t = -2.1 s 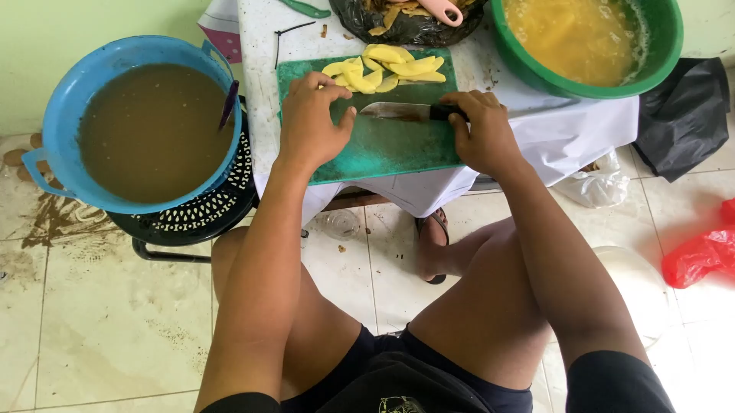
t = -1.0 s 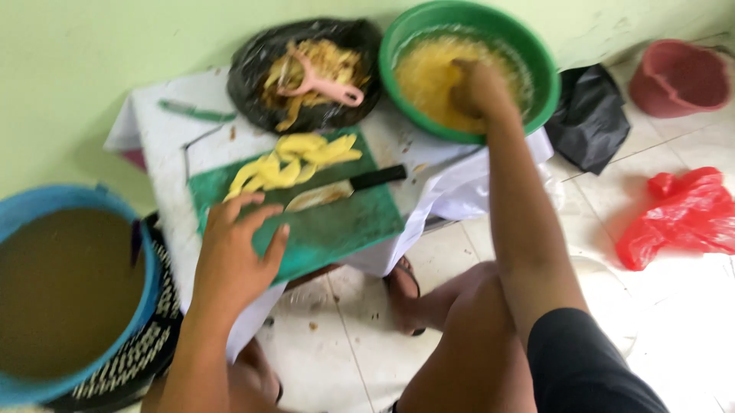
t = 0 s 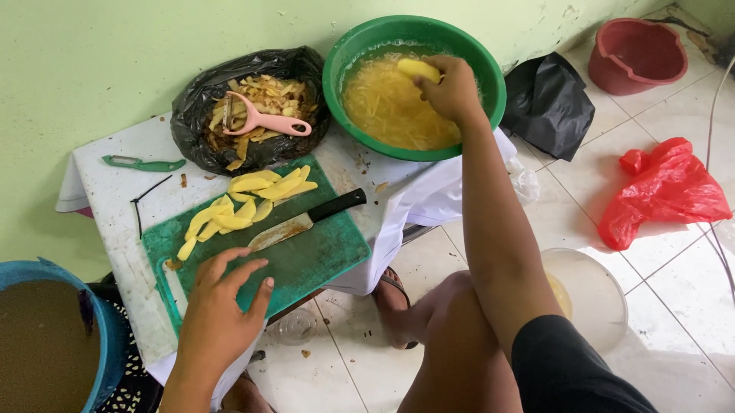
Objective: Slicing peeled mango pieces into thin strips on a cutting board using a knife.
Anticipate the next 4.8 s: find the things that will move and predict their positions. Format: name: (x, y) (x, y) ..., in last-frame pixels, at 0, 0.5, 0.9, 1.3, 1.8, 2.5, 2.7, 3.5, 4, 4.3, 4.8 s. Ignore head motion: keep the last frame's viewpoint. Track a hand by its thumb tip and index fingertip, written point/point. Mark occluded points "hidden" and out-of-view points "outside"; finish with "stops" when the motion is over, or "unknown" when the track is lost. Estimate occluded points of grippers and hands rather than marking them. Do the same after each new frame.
black-handled knife: (308, 219) (308, 219) (308, 219) (308, 219) (308, 219) (308, 219) (308, 219) (308, 219) (308, 219) (308, 219) (280, 223)
peeled mango piece: (419, 70) (432, 91) (422, 85) (408, 77) (422, 78) (423, 92) (432, 75) (413, 110) (363, 123) (249, 254) (246, 256)
left hand: (268, 286)/(266, 266) (269, 282)/(265, 265) (269, 283)/(264, 263) (268, 286)/(262, 267) (267, 284)/(260, 264) (264, 283)/(256, 264) (261, 285)/(253, 265) (253, 284)/(244, 265) (238, 278)/(229, 257) (247, 280)/(236, 258) (248, 273)/(237, 258)
right hand: (419, 84)/(424, 66) (444, 103)/(443, 86) (416, 118)/(410, 104) (412, 81)/(412, 84) (426, 94)/(425, 74) (433, 102)/(427, 89) (432, 89)/(427, 72) (414, 123)/(406, 107) (364, 132)/(357, 113) (249, 256)/(233, 255) (283, 223)/(267, 212)

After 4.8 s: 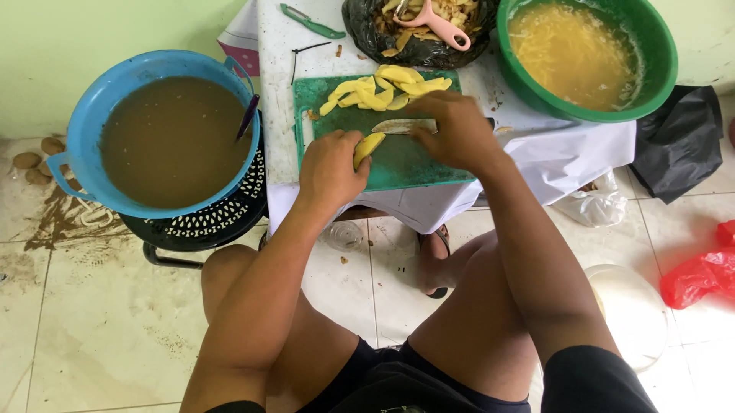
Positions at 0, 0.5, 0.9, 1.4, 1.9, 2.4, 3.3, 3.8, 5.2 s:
black-handled knife: (425, 126) (423, 143) (411, 169) (399, 166) (396, 167) (396, 163) (396, 168) (396, 166) (400, 164)
peeled mango piece: (367, 147) (378, 146) (386, 148) stops
left hand: (363, 161)/(358, 145) (383, 154)/(370, 145) (382, 147)/(375, 152) (382, 143)/(374, 159) (381, 141)/(374, 160) (382, 140)/(373, 161) (379, 140)/(368, 160) (380, 141)/(371, 162) (380, 145)/(380, 144)
right hand: (414, 133)/(407, 116) (442, 166)/(440, 148) (415, 195)/(422, 180) (399, 215)/(402, 176) (395, 218)/(401, 176) (395, 217)/(401, 171) (397, 221)/(402, 177) (395, 219)/(400, 174) (399, 213)/(401, 173)

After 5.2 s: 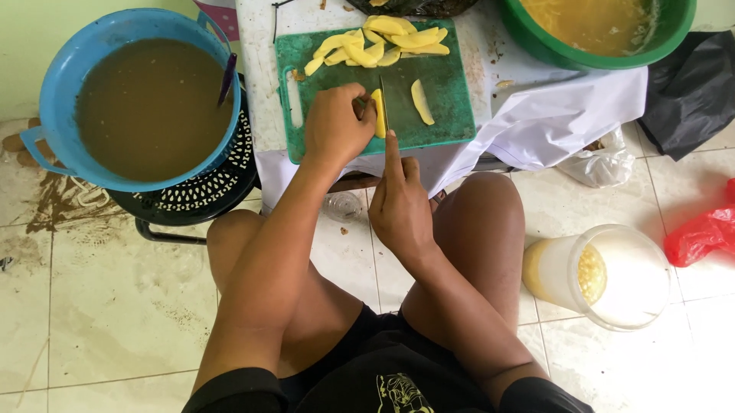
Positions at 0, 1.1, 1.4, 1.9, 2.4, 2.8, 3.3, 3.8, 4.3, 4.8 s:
black-handled knife: (387, 125) (382, 126) (381, 120) (381, 129) (381, 132) (406, 130) (420, 133) (411, 126) (381, 136) (378, 134)
left hand: (367, 108)/(368, 107) (367, 105)/(366, 119) (365, 103)/(367, 115) (363, 103)/(359, 126) (365, 102)/(365, 117) (363, 105)/(367, 111) (366, 101)/(366, 107) (366, 102)/(366, 106) (366, 102)/(365, 115) (363, 102)/(357, 123)
right hand: (390, 179)/(390, 136) (385, 180)/(386, 134) (382, 174)/(386, 127) (387, 188)/(386, 141) (389, 193)/(387, 142) (415, 174)/(413, 135) (437, 158)/(431, 131) (417, 171)/(424, 129) (386, 193)/(386, 147) (384, 196)/(384, 144)

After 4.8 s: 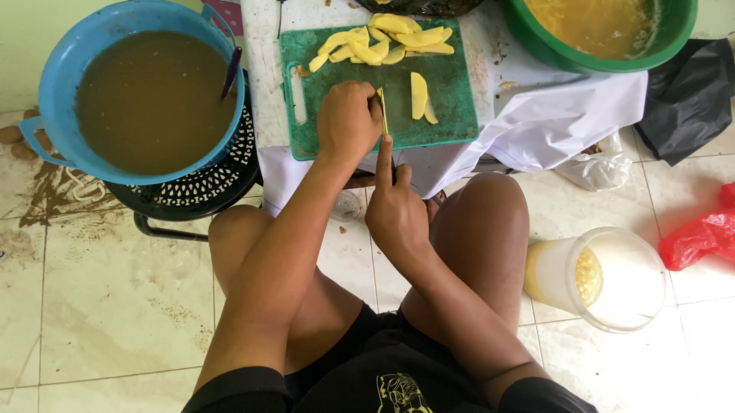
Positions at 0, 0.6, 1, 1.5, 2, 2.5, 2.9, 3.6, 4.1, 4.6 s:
black-handled knife: (384, 131) (384, 117) (385, 129) (414, 125) (419, 133) (407, 122) (383, 130) (383, 132) (383, 128) (384, 120)
right hand: (388, 192)/(390, 141) (386, 181)/(391, 126) (390, 192)/(391, 138) (417, 175)/(421, 132) (433, 161)/(434, 125) (414, 170)/(416, 126) (389, 186)/(389, 142) (387, 190)/(387, 143) (387, 192)/(388, 138) (382, 183)/(390, 129)

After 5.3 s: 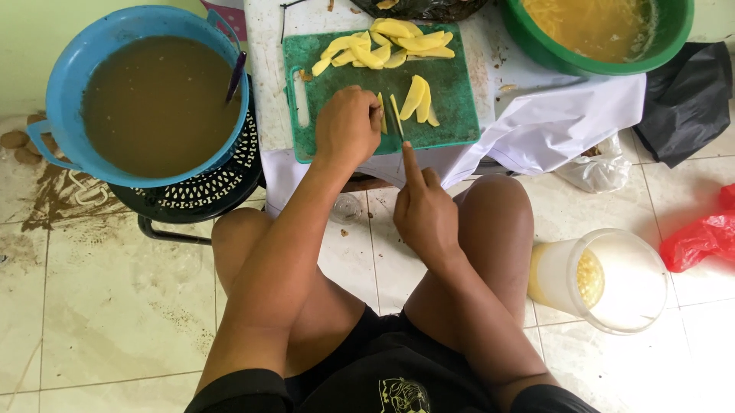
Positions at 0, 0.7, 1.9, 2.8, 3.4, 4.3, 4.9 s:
black-handled knife: (402, 138) (410, 135) (378, 129) (374, 125) (384, 143) (414, 131) (378, 136)
peeled mango piece: (381, 112) hidden (369, 105) (368, 105) (369, 105) (370, 112) (368, 112)
left hand: (374, 110)/(373, 119) (382, 126)/(413, 96) (362, 112)/(363, 117) (357, 112)/(361, 119) (362, 108)/(364, 115) (359, 110)/(363, 111) (357, 114)/(360, 116)
right hand: (413, 188)/(406, 146) (418, 181)/(413, 141) (386, 178)/(382, 137) (382, 181)/(380, 131) (395, 196)/(389, 154) (420, 177)/(419, 136) (388, 187)/(381, 146)

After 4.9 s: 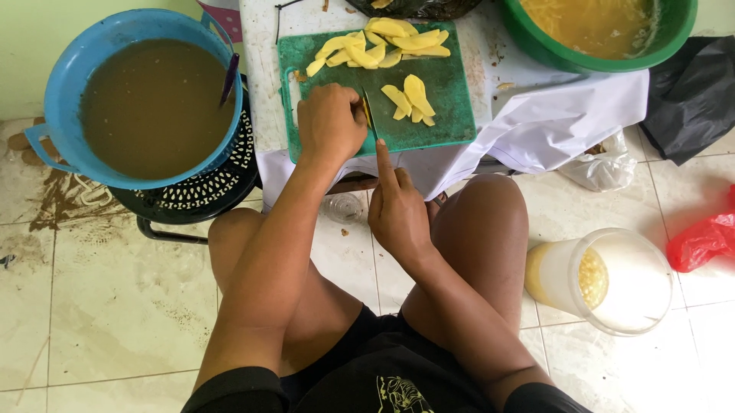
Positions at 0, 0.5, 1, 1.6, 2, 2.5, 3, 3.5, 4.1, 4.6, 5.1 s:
black-handled knife: (376, 135) (375, 134) (373, 133) (372, 128) (385, 149) (412, 142) (425, 150) (442, 100) (431, 90) (420, 70) (426, 72)
peeled mango piece: (366, 111) (366, 111) (364, 112) (361, 112) (364, 108) (371, 100) (366, 98) (353, 103) (345, 105) (338, 99) (330, 95)
bunch of thin mango slices: (411, 100) (411, 100) (411, 100) (411, 100) (411, 100) (409, 100) (411, 103) (405, 82) (408, 71) (400, 58) (397, 59)
left hand: (355, 113)/(358, 115) (354, 116)/(359, 111) (352, 119)/(359, 113) (353, 117)/(359, 110) (358, 117)/(360, 107) (376, 110)/(369, 94) (355, 98)/(361, 97) (341, 101)/(349, 102) (328, 105)/(338, 106) (321, 105)/(332, 102) (320, 99)/(327, 95)
right hand: (385, 186)/(379, 144) (383, 185)/(379, 141) (380, 188)/(377, 141) (380, 184)/(378, 136) (403, 196)/(393, 156) (427, 182)/(419, 139) (445, 171)/(443, 152) (474, 108)/(467, 96) (468, 90)/(448, 82) (453, 77)/(440, 61) (460, 75)/(452, 67)

